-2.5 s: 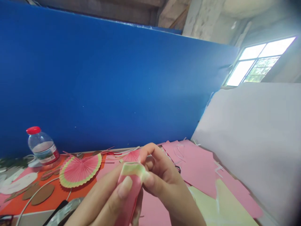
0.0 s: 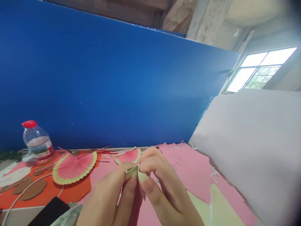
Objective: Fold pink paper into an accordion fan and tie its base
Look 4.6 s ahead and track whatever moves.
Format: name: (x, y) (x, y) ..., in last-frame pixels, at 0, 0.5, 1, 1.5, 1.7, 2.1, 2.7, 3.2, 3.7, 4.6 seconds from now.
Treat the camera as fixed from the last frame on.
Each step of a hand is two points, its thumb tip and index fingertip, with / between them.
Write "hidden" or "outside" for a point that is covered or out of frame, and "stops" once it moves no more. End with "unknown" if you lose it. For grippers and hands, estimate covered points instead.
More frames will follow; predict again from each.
folded pink paper with yellow-green edges: (136, 195) (137, 191) (137, 189) (121, 166) (119, 168) (125, 165) (127, 170) (124, 164) (109, 164) (98, 155)
right hand: (143, 173)/(144, 185) (141, 172)/(144, 178) (143, 169)/(143, 174) (123, 172)/(123, 172) (127, 164)/(123, 162) (132, 159)/(131, 168) (134, 156)/(129, 160) (128, 164)/(128, 166) (119, 171)/(114, 163) (118, 190)/(110, 172)

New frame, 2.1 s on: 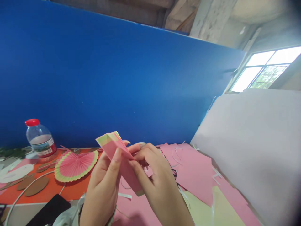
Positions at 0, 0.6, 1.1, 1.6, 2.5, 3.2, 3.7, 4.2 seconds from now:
folded pink paper with yellow-green edges: (125, 164) (126, 170) (123, 164) (108, 163) (97, 154) (129, 178) (133, 186) (139, 183)
left hand: (117, 147)/(122, 142) (117, 150)/(123, 145) (123, 157)/(125, 144) (105, 152)/(112, 155) (87, 143)/(102, 140) (120, 151)/(123, 161) (138, 167)/(146, 164) (126, 181)/(124, 163)
right hand: (132, 159)/(130, 168) (133, 155)/(128, 160) (128, 164)/(127, 166) (118, 170)/(113, 162) (117, 190)/(109, 171) (130, 171)/(138, 184) (136, 168)/(145, 182) (139, 161)/(142, 166)

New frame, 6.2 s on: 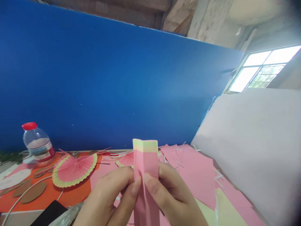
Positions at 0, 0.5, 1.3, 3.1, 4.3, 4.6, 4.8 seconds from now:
folded pink paper with yellow-green edges: (146, 190) (146, 181) (143, 170) (155, 149) (158, 138) (150, 148) (140, 164)
left hand: (141, 180)/(135, 203) (140, 181)/(131, 205) (137, 176)/(138, 202) unknown
right hand: (143, 172)/(132, 184) (142, 180)/(132, 188) (142, 190)/(134, 200) (144, 188)/(137, 200) (144, 176)/(141, 190) (141, 182)/(139, 197) (139, 190)/(133, 207)

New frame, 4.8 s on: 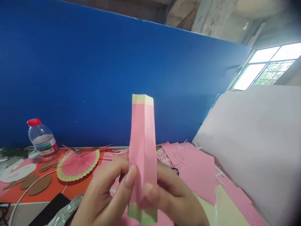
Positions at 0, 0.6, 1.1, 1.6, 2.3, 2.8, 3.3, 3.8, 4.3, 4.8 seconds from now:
folded pink paper with yellow-green edges: (142, 157) (142, 167) (143, 178) (142, 180) (145, 175) (143, 176) (137, 182) (139, 185) (137, 187) (132, 186)
left hand: (137, 171)/(134, 194) (136, 166)/(133, 191) (137, 168)/(134, 193) (133, 169)/(132, 187) (133, 167)/(135, 176) (136, 172)/(138, 184) (130, 172)/(127, 189) (133, 181)/(135, 204) (143, 187)/(145, 163) (139, 173)/(143, 162)
right hand: (143, 181)/(137, 197) (141, 171)/(130, 184) (142, 174)/(132, 182) (140, 167)/(134, 182) (143, 164)/(142, 178) (141, 161)/(142, 179) (134, 170)/(131, 183) (138, 171)/(118, 182) (133, 181)/(127, 195) unknown

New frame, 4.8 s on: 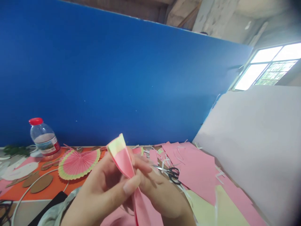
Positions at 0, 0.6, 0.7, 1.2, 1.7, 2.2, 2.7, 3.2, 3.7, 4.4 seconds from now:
folded pink paper with yellow-green edges: (134, 185) (127, 156) (126, 154) (125, 151) (124, 153) (125, 156) (133, 162) (139, 162) (135, 171) (137, 180)
left hand: (140, 172)/(144, 161) (123, 146)/(125, 142) (120, 143)/(123, 141) (117, 144)/(125, 142) (118, 149)/(128, 148) (120, 147)/(128, 154) (140, 165)/(145, 164) (138, 167)/(143, 167) (135, 169)/(144, 169) (141, 172)/(146, 191)

